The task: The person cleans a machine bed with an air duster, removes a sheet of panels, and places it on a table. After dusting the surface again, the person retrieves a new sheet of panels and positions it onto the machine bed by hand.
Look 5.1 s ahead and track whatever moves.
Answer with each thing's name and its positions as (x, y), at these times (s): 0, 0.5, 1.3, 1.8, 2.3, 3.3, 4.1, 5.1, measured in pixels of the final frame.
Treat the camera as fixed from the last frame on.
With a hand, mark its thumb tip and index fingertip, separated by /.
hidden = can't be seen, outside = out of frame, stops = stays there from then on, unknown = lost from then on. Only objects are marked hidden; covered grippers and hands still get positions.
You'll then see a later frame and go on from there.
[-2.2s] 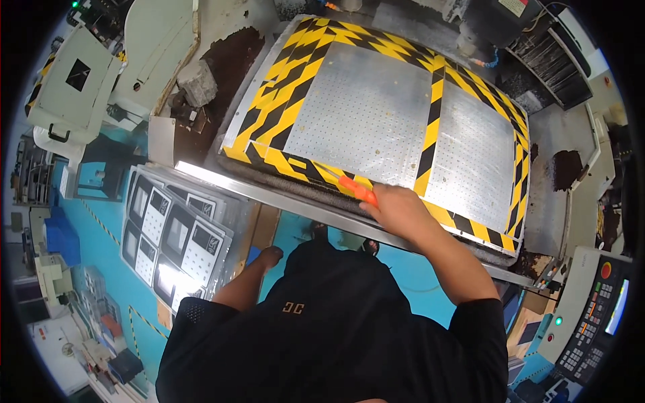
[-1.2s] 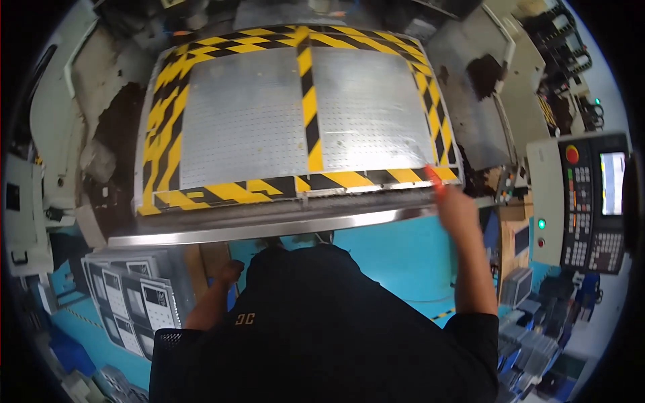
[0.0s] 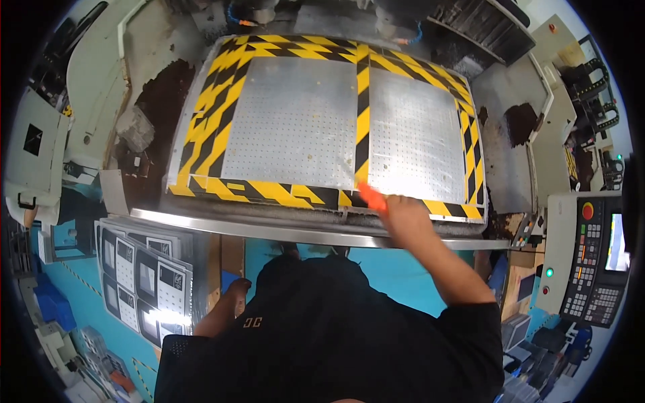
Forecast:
orange air duster gun: (371, 196) (390, 120) (460, 163) (364, 267) (272, 330) (484, 245) stops
sheet of four keypad panels: (139, 285) (139, 285) (139, 285) (139, 285) (139, 285) (152, 292) (176, 266) (416, 131)
sheet of four keypad panels: hidden hidden hidden hidden hidden hidden (181, 284) (251, 174)
left hand: (249, 292)/(249, 287) (258, 262)/(260, 263) (273, 271)/(272, 273) (204, 306)/(202, 294) (163, 330)/(159, 320) (155, 341)/(155, 333) (150, 343)/(148, 310) (177, 225)/(189, 211)
right hand: (383, 209)/(395, 203) (386, 138)/(399, 139) (456, 174)/(462, 178) (379, 273)/(375, 257) (290, 324)/(297, 310) (423, 262)/(425, 269) (284, 281)/(262, 272) (463, 158)/(459, 158)

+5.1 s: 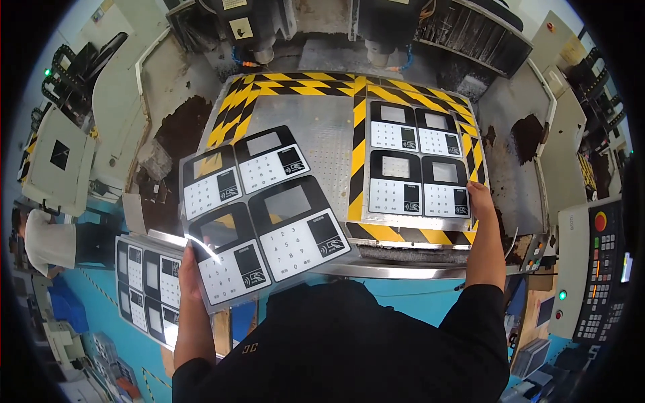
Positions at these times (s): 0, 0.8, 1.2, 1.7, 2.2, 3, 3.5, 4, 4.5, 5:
sheet of four keypad panels: (252, 207) (288, 145) (288, 153) (302, 152) (303, 153) (290, 150) (304, 152) (303, 152) (288, 151) (291, 151)
left hand: (186, 247)/(197, 236) (236, 161)/(242, 157) (234, 199)/(247, 178) unknown
right hand: (467, 183)/(463, 182) (350, 190)/(351, 180) (346, 193)/(347, 186) (348, 193)/(352, 188) (349, 193)/(353, 189) (349, 195)/(352, 190) (350, 195)/(353, 190) (349, 195)/(352, 191) (339, 191)/(361, 176) (331, 200)/(359, 173)

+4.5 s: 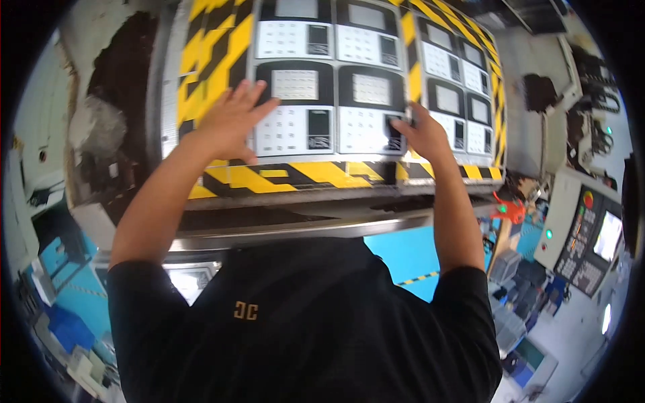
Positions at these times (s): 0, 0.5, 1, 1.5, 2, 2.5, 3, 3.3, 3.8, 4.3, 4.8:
sheet of four keypad panels: (459, 89) (459, 89) (459, 89) (459, 89) (459, 89) (459, 89) (459, 89) (459, 89) (459, 92) (454, 94) (445, 91)
right hand: (399, 125)/(418, 107) (390, 135)/(416, 104) (390, 134)/(415, 104) (387, 137)/(414, 104) (386, 136)/(412, 101) (408, 146)/(441, 115) (467, 185)/(489, 166) (545, 185)/(550, 178) (505, 138)/(498, 136) (490, 141)/(487, 132) (491, 141)/(489, 134)

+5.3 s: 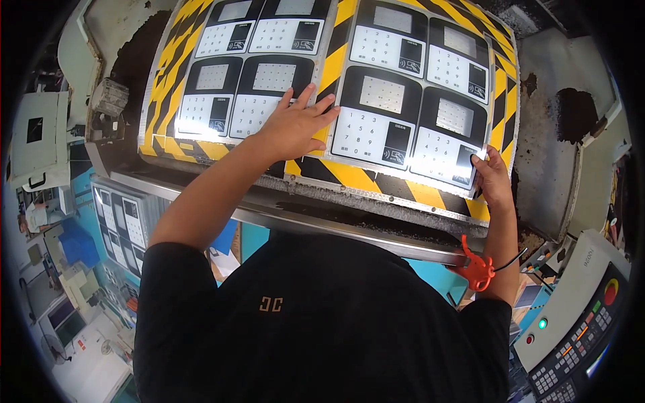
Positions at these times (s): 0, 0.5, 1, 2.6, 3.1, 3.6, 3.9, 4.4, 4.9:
right hand: (475, 158)/(476, 148) (475, 157)/(476, 147) (476, 158)/(477, 148) (476, 158)/(478, 148) (476, 159)/(477, 148) (477, 160)/(482, 149) (461, 164)/(483, 138) (462, 169)/(486, 139) (539, 236)/(555, 244)

